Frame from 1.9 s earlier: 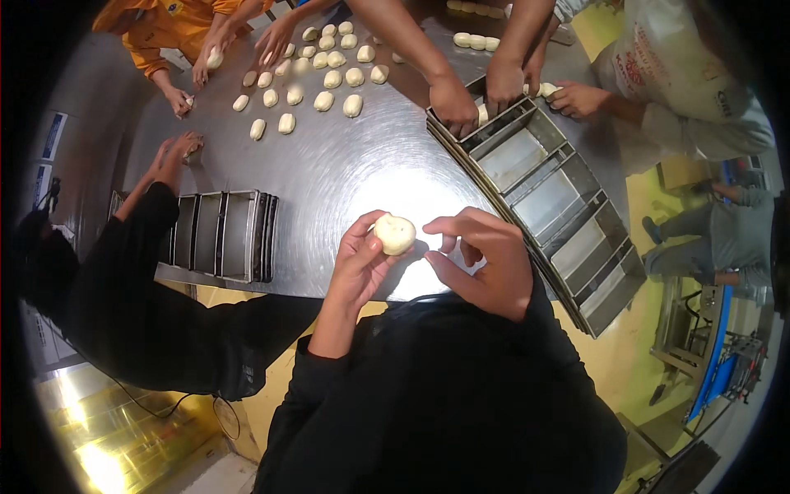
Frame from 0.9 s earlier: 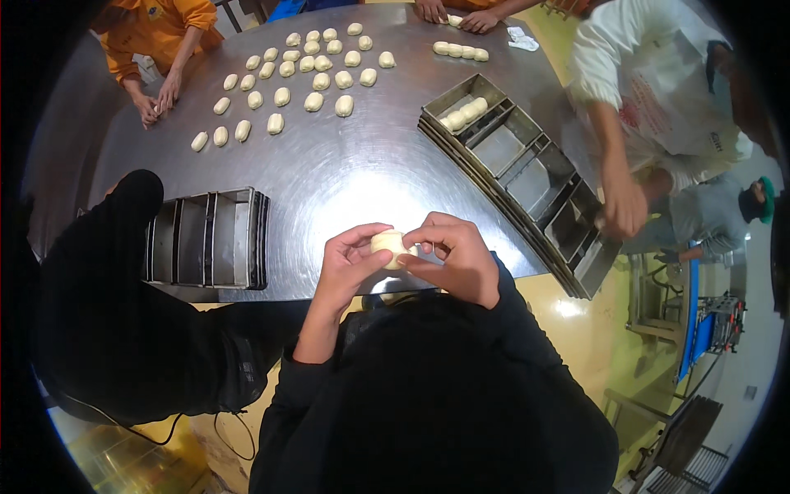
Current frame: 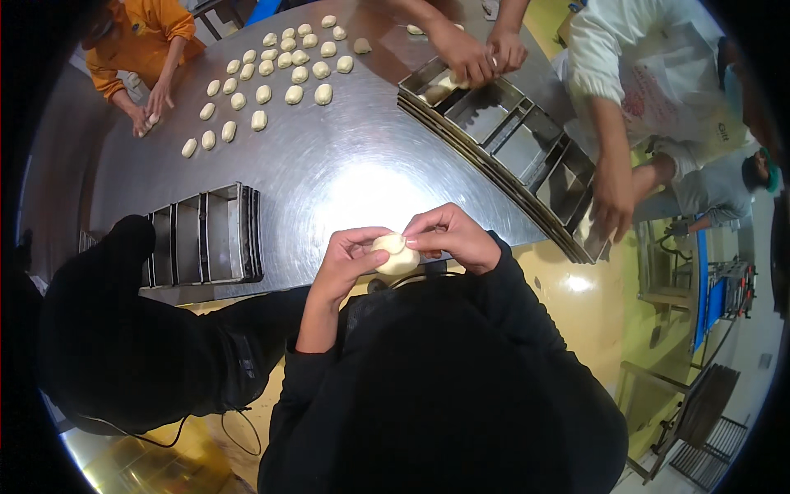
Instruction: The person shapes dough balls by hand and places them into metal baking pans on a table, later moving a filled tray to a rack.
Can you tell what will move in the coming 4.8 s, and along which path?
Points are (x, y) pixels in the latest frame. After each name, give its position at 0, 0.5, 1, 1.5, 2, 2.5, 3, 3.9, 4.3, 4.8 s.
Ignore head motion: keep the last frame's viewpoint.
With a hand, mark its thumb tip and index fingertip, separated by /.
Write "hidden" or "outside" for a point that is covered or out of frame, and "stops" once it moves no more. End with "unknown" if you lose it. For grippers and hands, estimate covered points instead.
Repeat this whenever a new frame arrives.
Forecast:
pale dough ball: (395, 254) (391, 236) (395, 245) (404, 253) (410, 258) (410, 260) (418, 234) (437, 222) (441, 233) (438, 230)
left hand: (384, 256)/(391, 232) (383, 234)/(386, 215) (383, 245)/(388, 223) (387, 250)/(395, 230) (395, 255)/(402, 234) (395, 259)/(403, 235) (422, 238)/(415, 212) (422, 246)/(422, 226) (427, 249)/(423, 236) (417, 233)/(415, 224)
right hand: (410, 243)/(403, 240) (420, 233)/(418, 225) (412, 245)/(412, 241) (434, 233)/(433, 225) (423, 247)/(420, 244) (449, 230)/(448, 223) (423, 254)/(412, 219) (440, 238)/(426, 203) (441, 248)/(430, 215) (440, 243)/(430, 210)

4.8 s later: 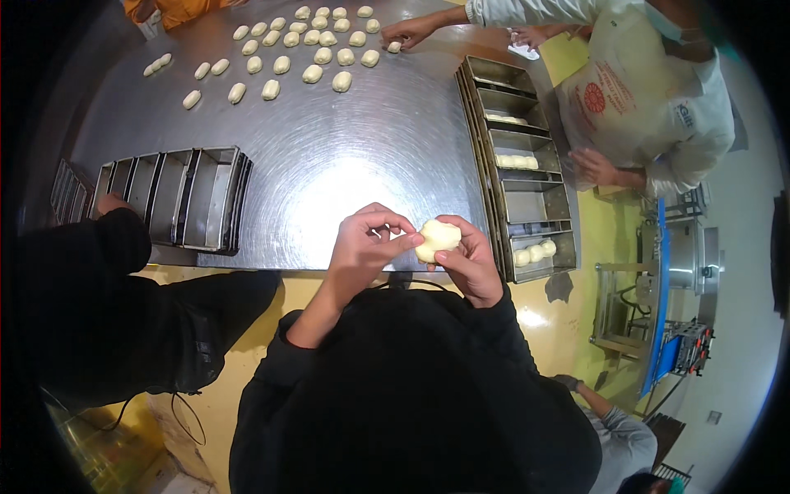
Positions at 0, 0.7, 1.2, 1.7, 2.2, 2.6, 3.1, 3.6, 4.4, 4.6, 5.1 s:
pale dough ball: (437, 241) (424, 240) (417, 258) (404, 260) (401, 264) (400, 263) (442, 258) (513, 246) (536, 214) (524, 203) (505, 211)
left hand: (417, 239)/(415, 230) (395, 248)/(397, 223) (391, 262)/(399, 241) (379, 264)/(383, 253) (358, 248)/(364, 241) (378, 259)/(383, 248) (432, 252)/(445, 250) (508, 245)/(505, 236) (481, 237)/(481, 233) (474, 239)/(474, 234) (452, 246)/(451, 242)
right hand: (436, 253)/(432, 220) (427, 246)/(415, 224) (429, 262)/(408, 238) (412, 265)/(398, 240) (395, 274)/(394, 239) (389, 274)/(399, 244) (436, 277)/(458, 237) (517, 261)/(530, 226) (538, 225)/(537, 201) (525, 212)/(523, 192) (511, 220)/(508, 201)

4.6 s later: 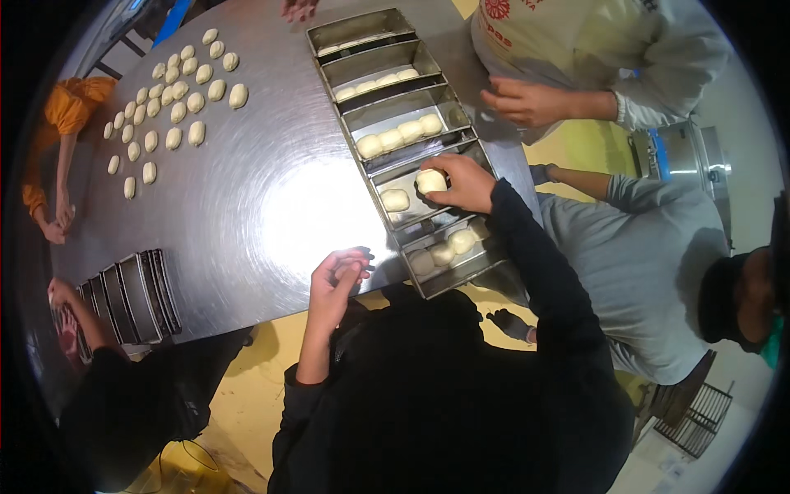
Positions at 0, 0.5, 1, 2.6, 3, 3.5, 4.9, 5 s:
pale dough ball: (431, 184) (417, 195) (421, 192) (413, 193) (426, 191) stops
left hand: (358, 263)/(360, 254) (344, 272)/(345, 265) (347, 283)/(347, 275) (344, 298)/(344, 283) (340, 302)/(345, 306) (337, 299)/(343, 290) (276, 353)/(277, 343) (267, 354)/(268, 345)
right hand: (431, 197)/(425, 170) (425, 206)/(417, 182) (452, 194)/(452, 181) (418, 208)/(422, 181) (441, 196)/(453, 168) (404, 350)/(394, 324) (314, 394)/(305, 376) (296, 390)/(288, 374)

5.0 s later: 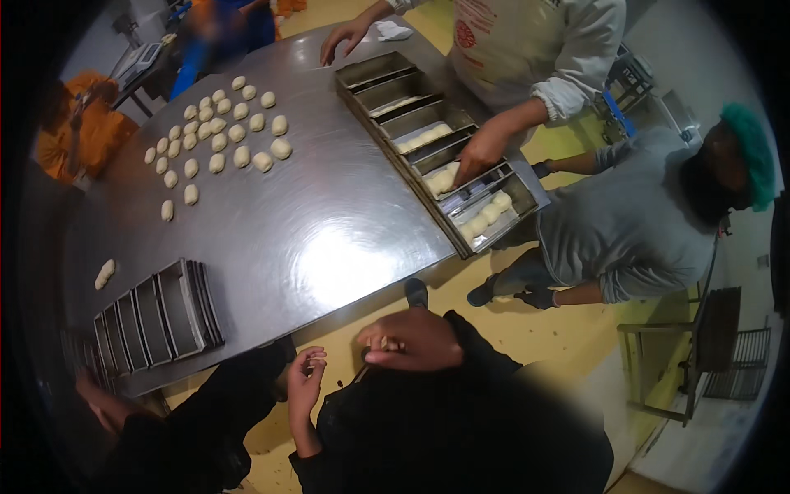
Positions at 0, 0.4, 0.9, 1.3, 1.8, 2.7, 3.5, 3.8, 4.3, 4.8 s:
pale dough ball: (281, 148) (281, 148) (284, 150) (274, 175) (305, 374) (361, 357) (359, 372) (356, 382) (361, 406) (365, 412)
left hand: (323, 359)/(323, 349) (314, 329)/(313, 318) (299, 309)/(299, 301) (295, 311)/(293, 301) (323, 362)/(304, 350) (361, 344)/(342, 330) (339, 349)/(334, 338) (327, 359)/(320, 348) (357, 374)/(344, 361) (380, 386)/(354, 369)
right hand: (373, 354)/(364, 337) (313, 210)/(314, 198) (281, 164)/(291, 147) (278, 192)/(276, 169) (336, 346)/(312, 318) (377, 341)/(353, 320) (381, 356)/(350, 340) (376, 359)/(349, 339) (386, 372)/(358, 357) (388, 363)/(367, 355)

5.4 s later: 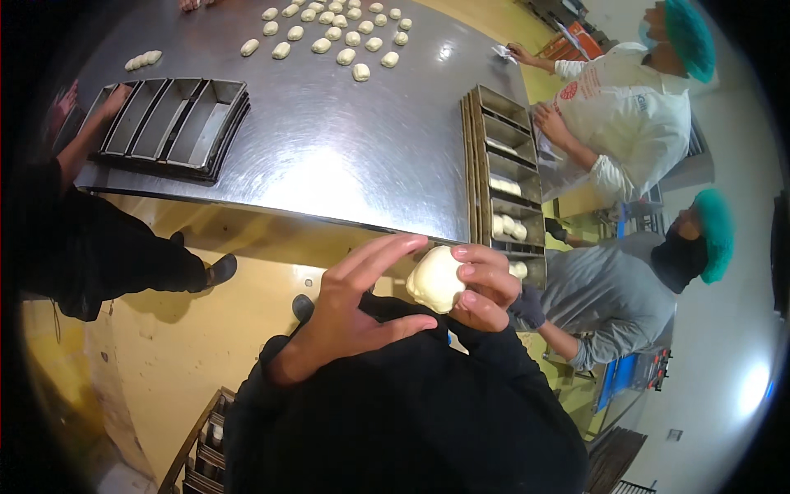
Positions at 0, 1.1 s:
pale dough ball: (437, 279) (117, 168)
left hand: (430, 314)/(424, 239) (124, 172)/(109, 165)
right hand: (436, 284)/(455, 290) (168, 192)/(164, 181)

